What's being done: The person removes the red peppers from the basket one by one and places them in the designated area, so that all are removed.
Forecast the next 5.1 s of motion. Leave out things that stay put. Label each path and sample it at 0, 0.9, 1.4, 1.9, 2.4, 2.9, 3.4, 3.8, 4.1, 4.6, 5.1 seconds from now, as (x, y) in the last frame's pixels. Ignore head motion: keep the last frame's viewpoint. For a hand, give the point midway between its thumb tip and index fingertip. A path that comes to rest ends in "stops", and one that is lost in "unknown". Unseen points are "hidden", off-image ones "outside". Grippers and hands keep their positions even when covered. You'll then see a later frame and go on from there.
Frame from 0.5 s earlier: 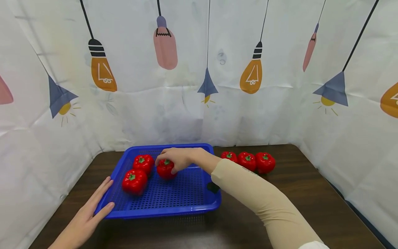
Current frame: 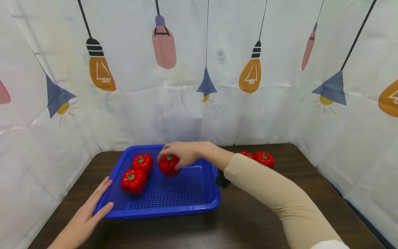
red bell pepper: (169, 165) (198, 153) (216, 151) (228, 152) (234, 162) (235, 170) (234, 175) stops
right hand: (160, 167) (190, 154) (209, 152) (222, 154) (229, 164) (229, 173) (228, 178) (227, 180) (227, 179) (226, 174) (216, 159)

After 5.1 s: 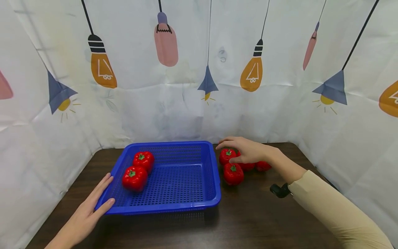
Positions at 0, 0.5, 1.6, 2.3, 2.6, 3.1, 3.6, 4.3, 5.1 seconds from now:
red bell pepper: (135, 178) (135, 178) (135, 178) (135, 178) (135, 178) (134, 180) (136, 181) (143, 183) (157, 180)
right hand: (217, 157) (199, 151) (152, 159) (133, 177) (130, 179) (124, 184) (126, 187) (134, 189) (149, 185)

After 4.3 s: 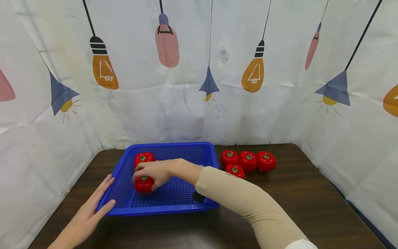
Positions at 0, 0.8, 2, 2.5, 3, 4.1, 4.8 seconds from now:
red bell pepper: (144, 184) (158, 181) (196, 164) (219, 159) (240, 159) (257, 174) (256, 178)
right hand: (135, 190) (150, 187) (190, 169) (214, 162) (236, 162) (255, 179) (252, 182)

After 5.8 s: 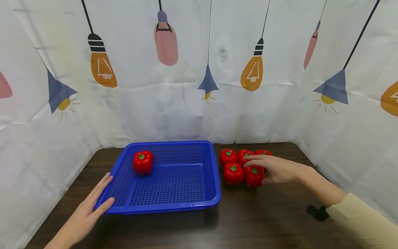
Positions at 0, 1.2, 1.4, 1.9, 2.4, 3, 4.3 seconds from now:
red bell pepper: (143, 162) (143, 162) (143, 162) (143, 162) (143, 162) (142, 163) (153, 169)
right hand: (248, 176) (196, 150) (184, 151) (155, 159) (140, 162) (131, 163) (142, 171)

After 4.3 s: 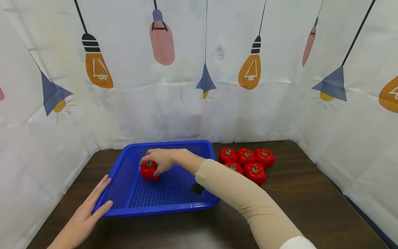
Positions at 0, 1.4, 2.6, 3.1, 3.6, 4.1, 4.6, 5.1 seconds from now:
red bell pepper: (150, 170) (202, 151) (258, 149) (273, 153) (278, 163) (276, 172) stops
right hand: (140, 172) (196, 153) (249, 149) (265, 154) (271, 165) (267, 172) stops

